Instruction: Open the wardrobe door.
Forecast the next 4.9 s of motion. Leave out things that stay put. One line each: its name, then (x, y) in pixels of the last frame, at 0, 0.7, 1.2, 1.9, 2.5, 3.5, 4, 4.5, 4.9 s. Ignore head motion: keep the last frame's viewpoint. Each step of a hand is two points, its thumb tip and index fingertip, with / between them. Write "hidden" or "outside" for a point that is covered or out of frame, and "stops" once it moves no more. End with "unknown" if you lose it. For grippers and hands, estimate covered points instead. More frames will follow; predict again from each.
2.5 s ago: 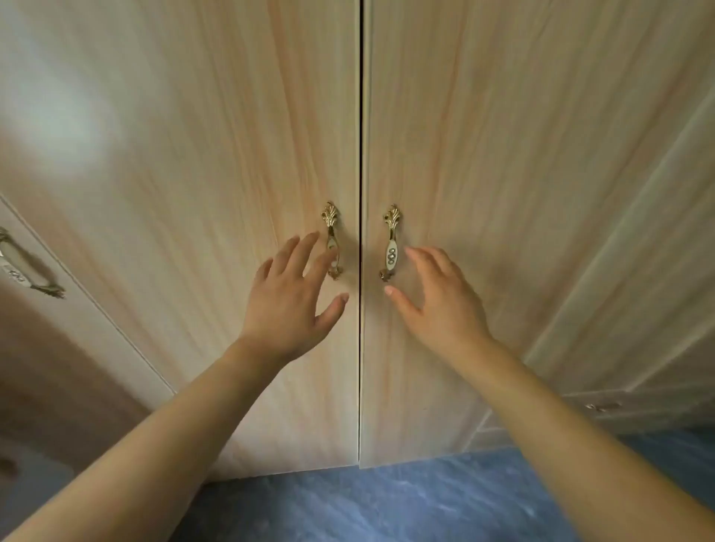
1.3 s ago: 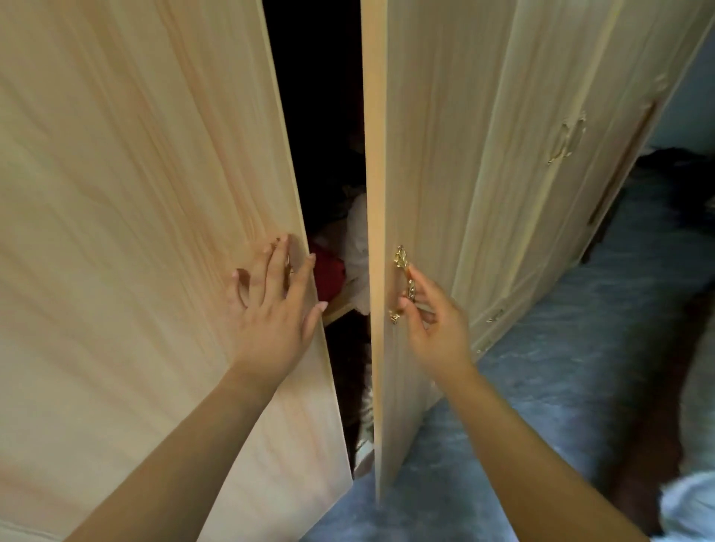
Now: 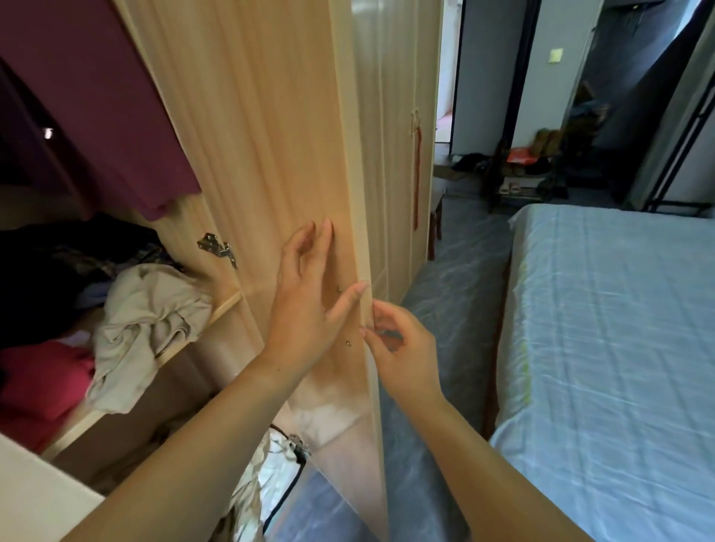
light wooden wardrobe door: (290, 212) (308, 212) (310, 222) (280, 314) stops
light wooden wardrobe door: (34, 497) (34, 497) (34, 497) (34, 497) (34, 497) outside outside hidden hidden
left hand: (361, 280)/(321, 216) (375, 236)/(372, 193) (374, 244)/(370, 204) (306, 462)/(280, 445) (7, 502)/outside outside outside unknown
right hand: (363, 329)/(367, 300) (409, 266)/(422, 232) (406, 271)/(417, 238) (339, 426)/(333, 388) (83, 438)/(75, 398) outside outside unknown

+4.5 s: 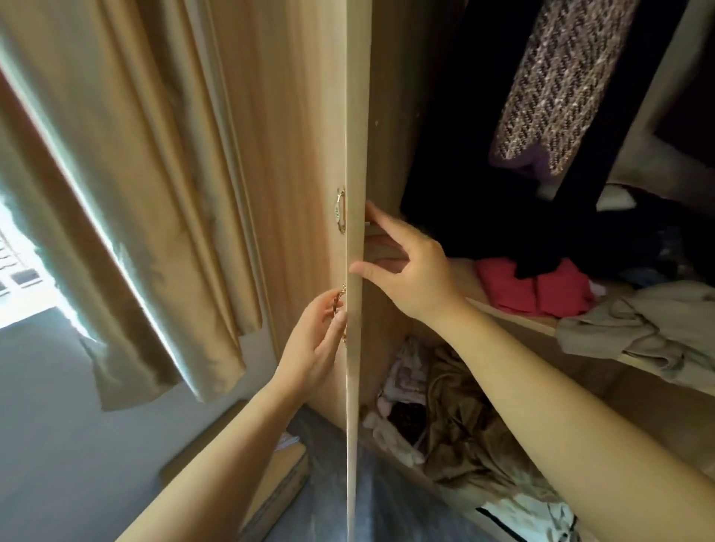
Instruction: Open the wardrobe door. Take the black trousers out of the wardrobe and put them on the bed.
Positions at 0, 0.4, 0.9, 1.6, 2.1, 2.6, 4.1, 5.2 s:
light wooden wardrobe door: (355, 235) (295, 225) (264, 192) (235, 190) outside stops
black trousers on an orange hanger: (458, 156) (458, 156) (458, 156) (458, 156) (458, 156) (458, 156) (458, 156) outside
left hand: (351, 312)/(348, 290) (304, 322)/(293, 285) (230, 301)/(226, 280) (213, 291)/(208, 268) (215, 404)/(233, 361) (358, 487)/(372, 440) outside outside
right hand: (351, 262)/(367, 202) (289, 259)/(303, 188) (234, 245)/(240, 197) (218, 244)/(227, 204) (257, 398)/(287, 359) (372, 512)/(412, 469) outside outside

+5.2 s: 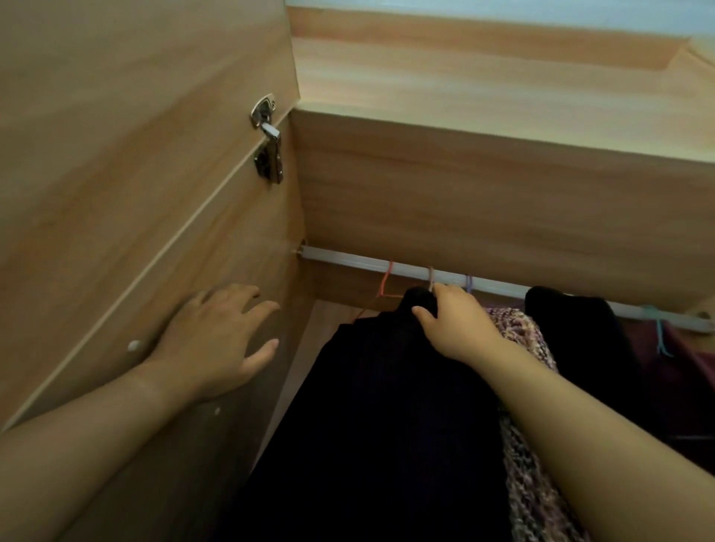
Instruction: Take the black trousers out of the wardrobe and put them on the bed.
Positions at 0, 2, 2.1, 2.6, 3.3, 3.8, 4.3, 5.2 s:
black trousers on an orange hanger: (374, 447) (373, 432) (374, 429) (379, 405) (398, 526) outside hidden hidden
left hand: (278, 339)/(269, 317) (260, 351)/(257, 311) (260, 349)/(257, 312) unknown
right hand: (412, 307)/(429, 301) (421, 320)/(420, 301) (422, 316)/(418, 306) (445, 290)/(443, 282) (497, 374)/(497, 354) outside unknown

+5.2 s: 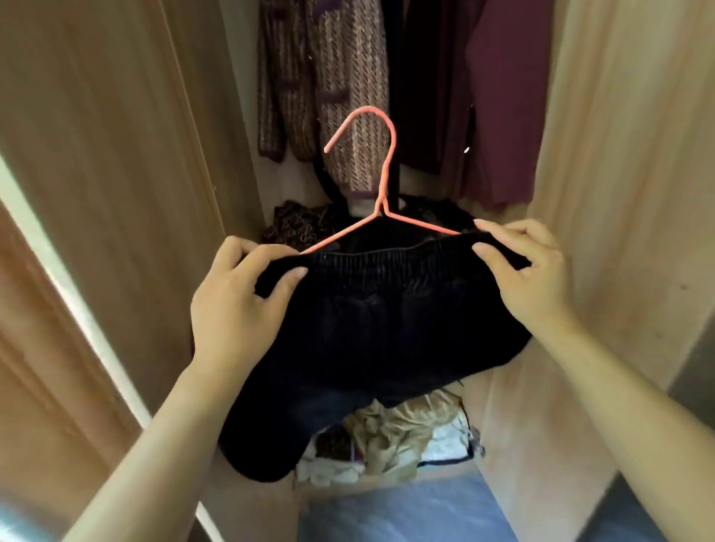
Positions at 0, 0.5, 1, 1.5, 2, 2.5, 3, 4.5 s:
black trousers on an orange hanger: (357, 346) outside hidden hidden hidden hidden hidden hidden
left hand: (302, 266)/(295, 249) (403, 463)/(398, 435) outside unknown
right hand: (478, 242)/(480, 218) outside unknown

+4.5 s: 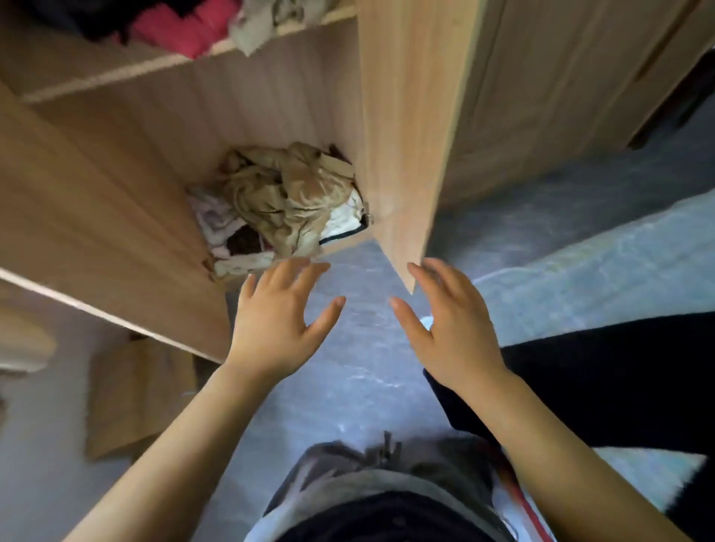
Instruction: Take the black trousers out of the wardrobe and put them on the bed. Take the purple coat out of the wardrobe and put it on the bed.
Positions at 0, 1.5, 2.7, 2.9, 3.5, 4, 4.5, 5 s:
left hand: (341, 297)/(326, 271) outside unknown
right hand: (395, 297)/(409, 270) outside unknown

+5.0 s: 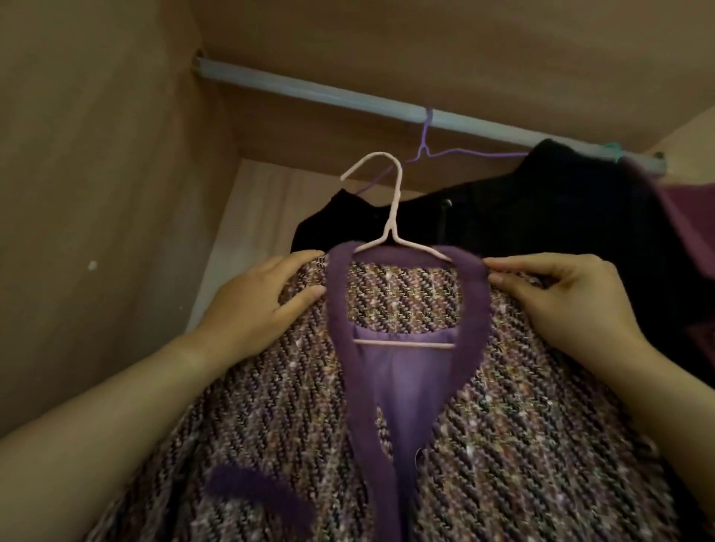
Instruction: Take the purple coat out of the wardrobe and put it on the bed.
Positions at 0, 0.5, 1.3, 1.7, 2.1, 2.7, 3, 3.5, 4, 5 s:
purple tweed coat on a pale hanger: (397, 447) outside hidden hidden hidden hidden hidden hidden hidden hidden
left hand: (322, 286)/(322, 249) outside/(263, 524) unknown
right hand: (488, 276)/(483, 263) outside unknown

